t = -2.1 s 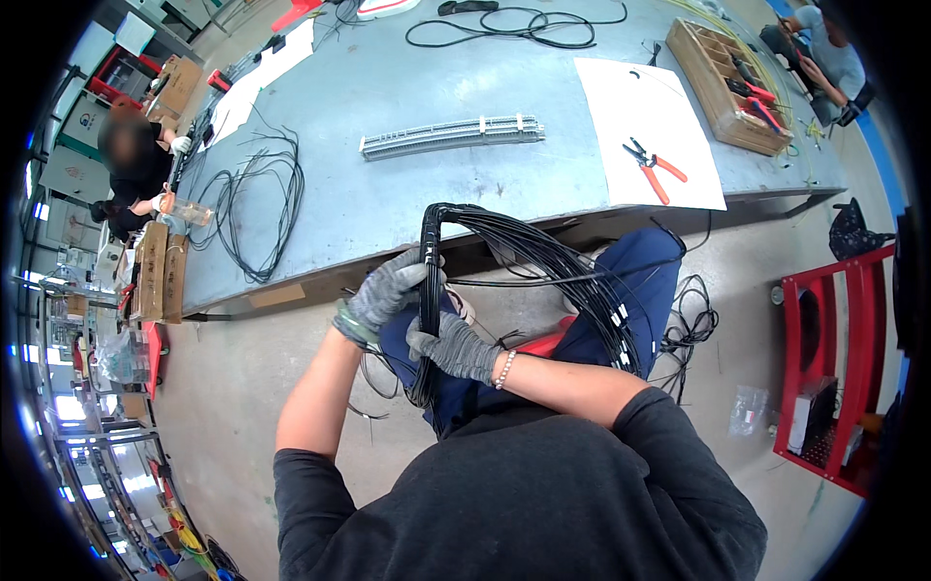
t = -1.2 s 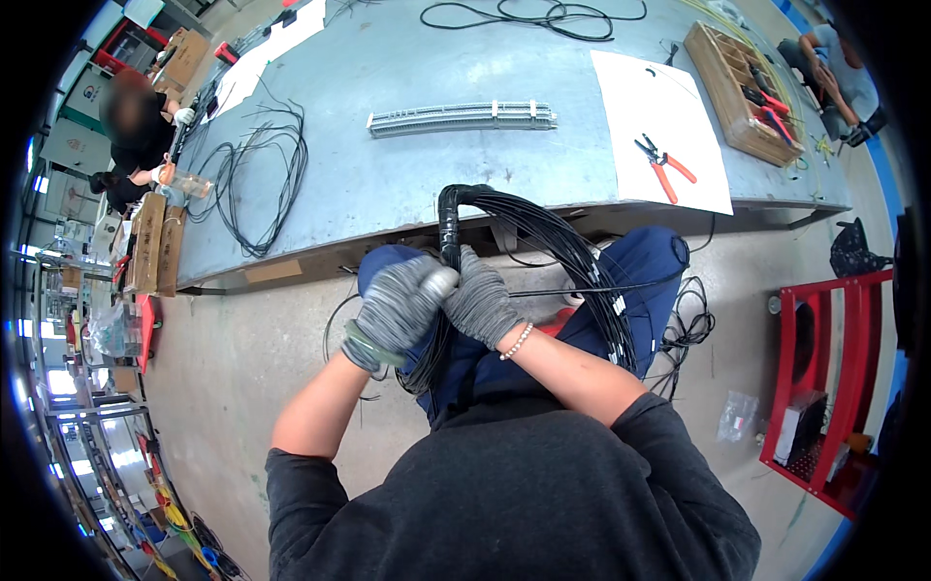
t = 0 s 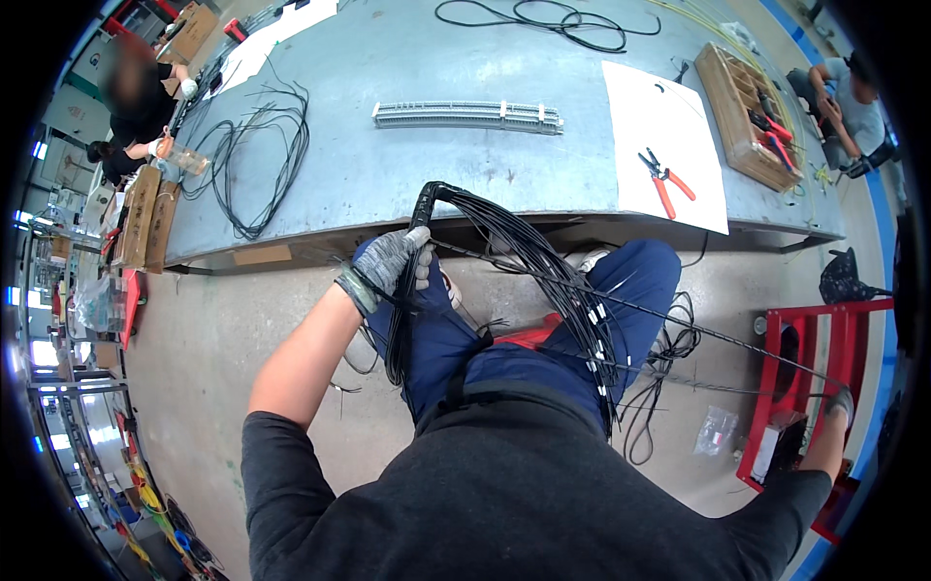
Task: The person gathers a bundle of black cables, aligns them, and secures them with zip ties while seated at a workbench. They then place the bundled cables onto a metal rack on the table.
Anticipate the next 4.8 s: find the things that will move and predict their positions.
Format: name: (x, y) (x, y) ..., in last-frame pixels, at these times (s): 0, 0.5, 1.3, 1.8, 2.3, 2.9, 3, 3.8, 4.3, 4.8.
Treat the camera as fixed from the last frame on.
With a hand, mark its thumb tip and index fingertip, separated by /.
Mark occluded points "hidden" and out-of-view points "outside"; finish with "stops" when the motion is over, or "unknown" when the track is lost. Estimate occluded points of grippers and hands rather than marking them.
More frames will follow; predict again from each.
left hand: (426, 229)/(427, 248) (418, 230)/(422, 243) (415, 236)/(423, 261) (426, 245)/(425, 251) (418, 261)/(426, 246) (401, 274)/(396, 282) (381, 289)/(382, 295) (150, 469)/(146, 472) (432, 281)/(427, 261) (416, 271)/(410, 286)
right hand: (834, 392)/(839, 379) (821, 400)/(822, 396) (427, 244)/(429, 274) (424, 313)/(429, 282) (399, 330)/(399, 328) (412, 294)/(422, 276) (421, 286)/(427, 270) (413, 284)/(419, 270) (415, 286)/(418, 257) (413, 287)/(421, 270)

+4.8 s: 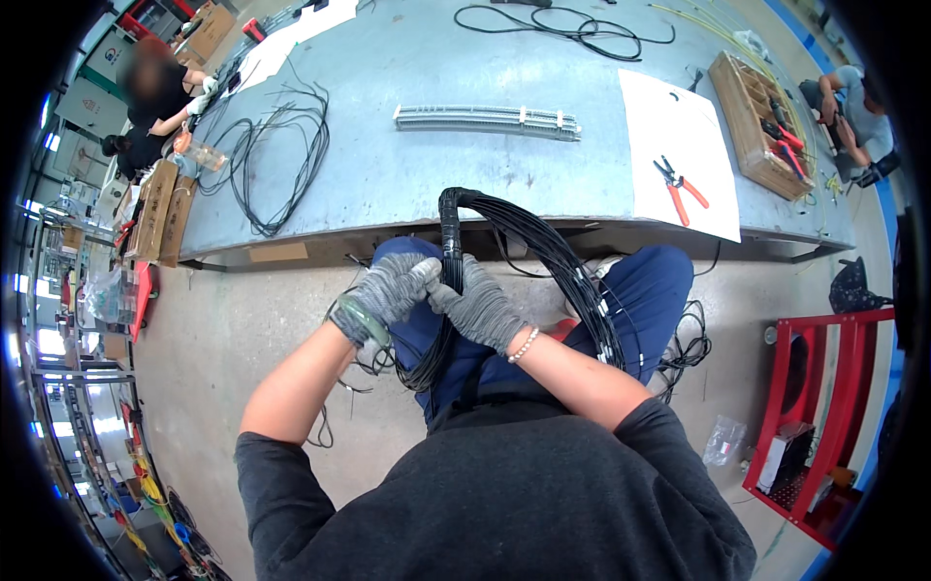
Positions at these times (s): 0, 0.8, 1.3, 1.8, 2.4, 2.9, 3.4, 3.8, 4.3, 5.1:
bundle of black cables: (499, 212) (499, 220) (493, 218) (493, 206) (490, 210) (491, 214) (488, 229) (499, 222) (498, 212) (498, 213)
left hand: (441, 268)/(434, 283) (449, 249)/(453, 264) (451, 254)/(449, 260) (448, 265)/(447, 265) (448, 259)/(448, 261) (433, 285)/(449, 261) (433, 287)/(428, 279) (282, 357)/(281, 347) (135, 498)/(126, 500) (455, 232)/(458, 237)
right hand: (437, 284)/(445, 269) (496, 295)/(493, 295) (825, 400)/(826, 403) (455, 265)/(461, 302) (463, 300)/(467, 285) (417, 322)/(419, 307) (439, 315)/(452, 284) (444, 308)/(456, 273) (437, 289)/(446, 279) (450, 308)/(444, 279)

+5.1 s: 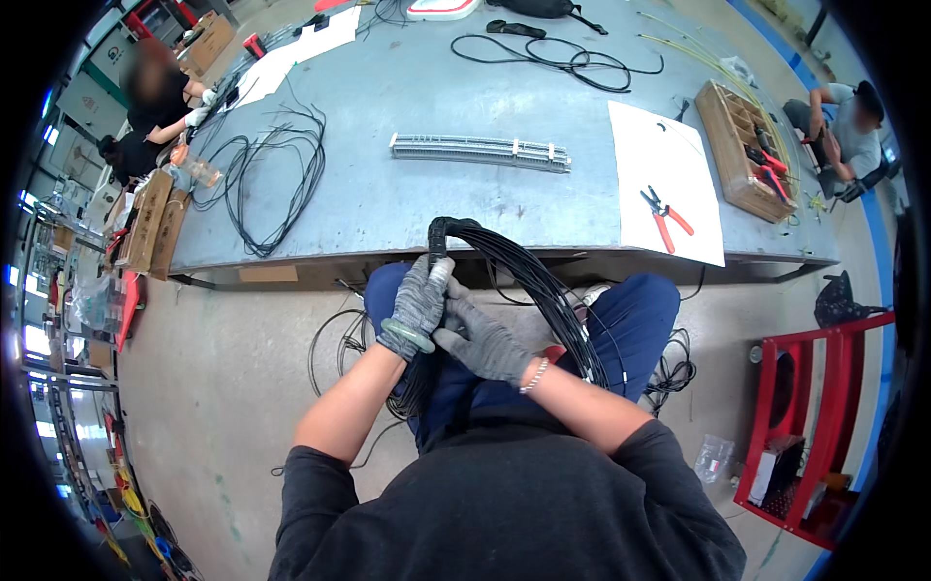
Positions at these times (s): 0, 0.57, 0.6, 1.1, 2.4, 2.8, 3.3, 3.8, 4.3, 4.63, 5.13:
bundle of black cables: (492, 244) (462, 232) (462, 232) (466, 232) (462, 182) (442, 158) (443, 169) (448, 172) (451, 171) (436, 164) (420, 166)
gray terminal block rail: (483, 151) (483, 151) (483, 151) (483, 151) (483, 151) (483, 151) (469, 151) (471, 123) (514, 131) stops
left hand: (450, 261)/(453, 267) (441, 276)/(438, 275) (441, 277)/(437, 275) (439, 266)/(422, 262) (413, 189)/(409, 193) (401, 162)/(396, 167) (406, 173)/(398, 176) (404, 168)/(395, 170) (408, 169)/(400, 174) (402, 164)/(397, 170) (401, 162)/(397, 168)
right hand: (443, 335)/(438, 307) (460, 246)/(462, 213) (459, 245)/(461, 212) (465, 247)/(468, 241) (584, 211)/(592, 208) (533, 176)/(537, 162) (496, 154)/(506, 132) (517, 132)/(524, 105) (537, 141)/(543, 123) (445, 174)/(448, 141) (427, 177)/(436, 170)

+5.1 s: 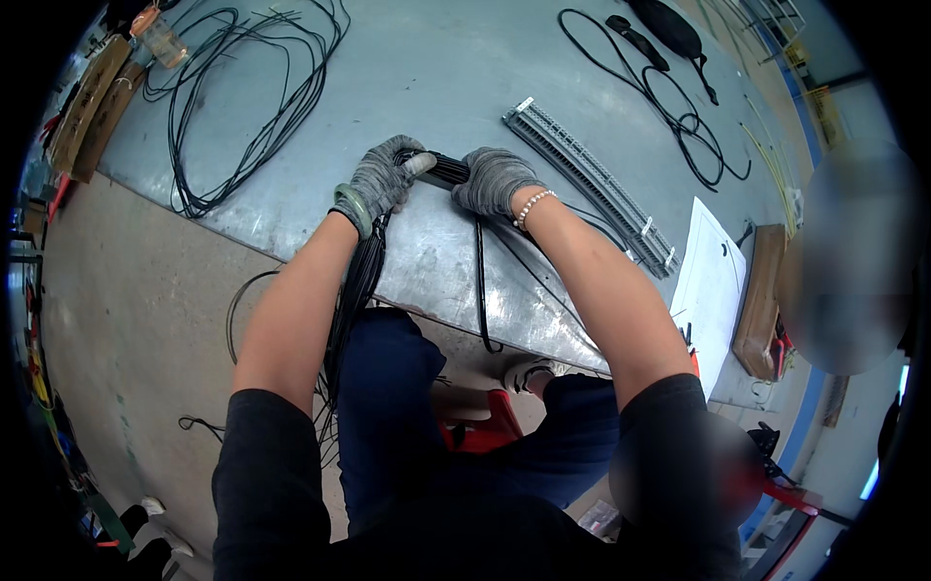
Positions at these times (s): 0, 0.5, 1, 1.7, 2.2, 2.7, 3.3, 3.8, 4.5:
bundle of black cables: (458, 173) (481, 185) (504, 197) (517, 199) (509, 196) (527, 195) (498, 189) stops
gray terminal block rail: (599, 183) (599, 183) (599, 183) (599, 183) (599, 183) (599, 183) (599, 183) (608, 152) (501, 279)
right hand: (462, 195)/(476, 184) (457, 158)/(459, 142) unknown

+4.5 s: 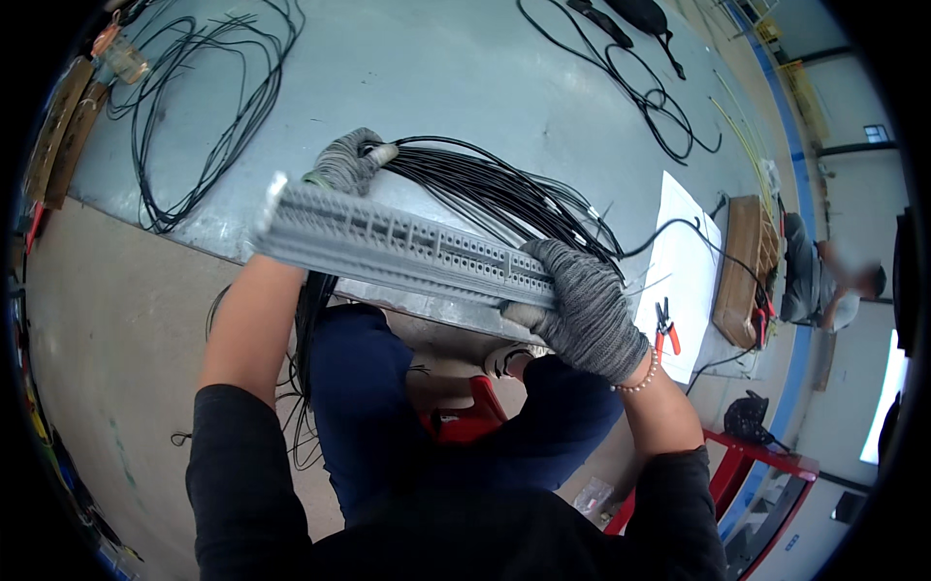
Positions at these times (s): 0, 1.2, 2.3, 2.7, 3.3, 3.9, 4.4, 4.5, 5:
bundle of black cables: (458, 177) (460, 179) (448, 178) (424, 180) (421, 185) (427, 189) (425, 195) (422, 196) (416, 197)
gray terminal block rail: (465, 267) (496, 227) (484, 225) (482, 232) (482, 239) (476, 239) stops
left hand: (394, 150)/(382, 151) (385, 156)/(383, 145) (364, 226)/(356, 184) (359, 225)/(356, 184) (358, 220)/(353, 175) stops
right hand: (506, 313)/(527, 248) (512, 261)/(536, 221) (515, 207)/(523, 183) (418, 167)/(415, 160) (426, 174)/(426, 168) (429, 176)/(428, 165) (421, 176)/(426, 167) stops

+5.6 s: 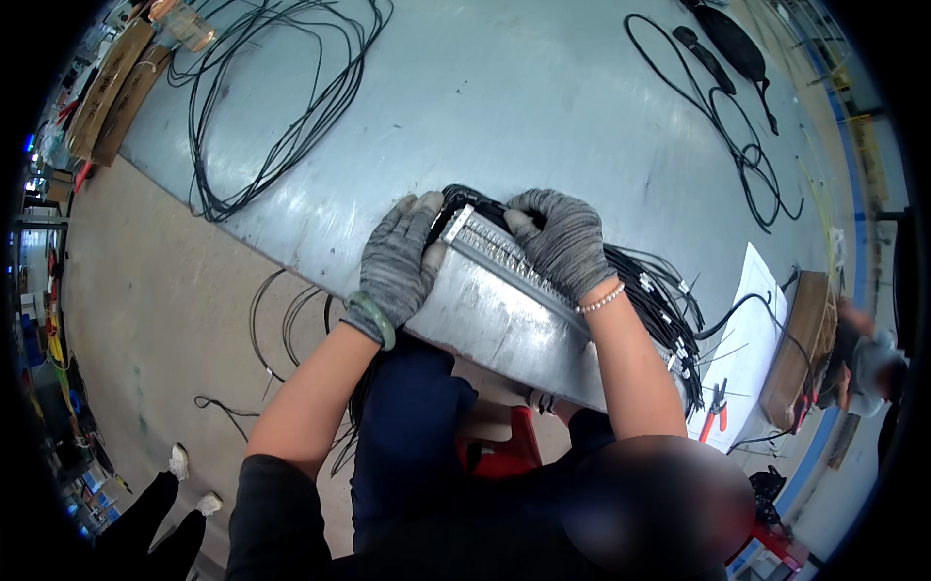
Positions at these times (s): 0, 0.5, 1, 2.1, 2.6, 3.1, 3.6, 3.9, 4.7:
bundle of black cables: (499, 212) (503, 197) (548, 227) (574, 232) stops
gray terminal block rail: (556, 292) (553, 280) (588, 305) stops
orange-handled wire stripper: (716, 408) (716, 408) (716, 408) (716, 408) (716, 408) (714, 406) (714, 404) (722, 410) (749, 422)
left hand: (437, 244)/(435, 197) (428, 231)/(438, 200) (418, 224)/(426, 192) (415, 232)/(419, 187) (526, 295)/(540, 247) (514, 294)/(531, 256) stops
right hand: (512, 214)/(517, 211) (513, 204)/(517, 197) (649, 400)/(692, 371) (682, 456)/(701, 449) (692, 436)/(714, 435) (694, 427)/(704, 420) (695, 425)/(704, 420) (705, 427)/(715, 421) (694, 432)/(710, 424)

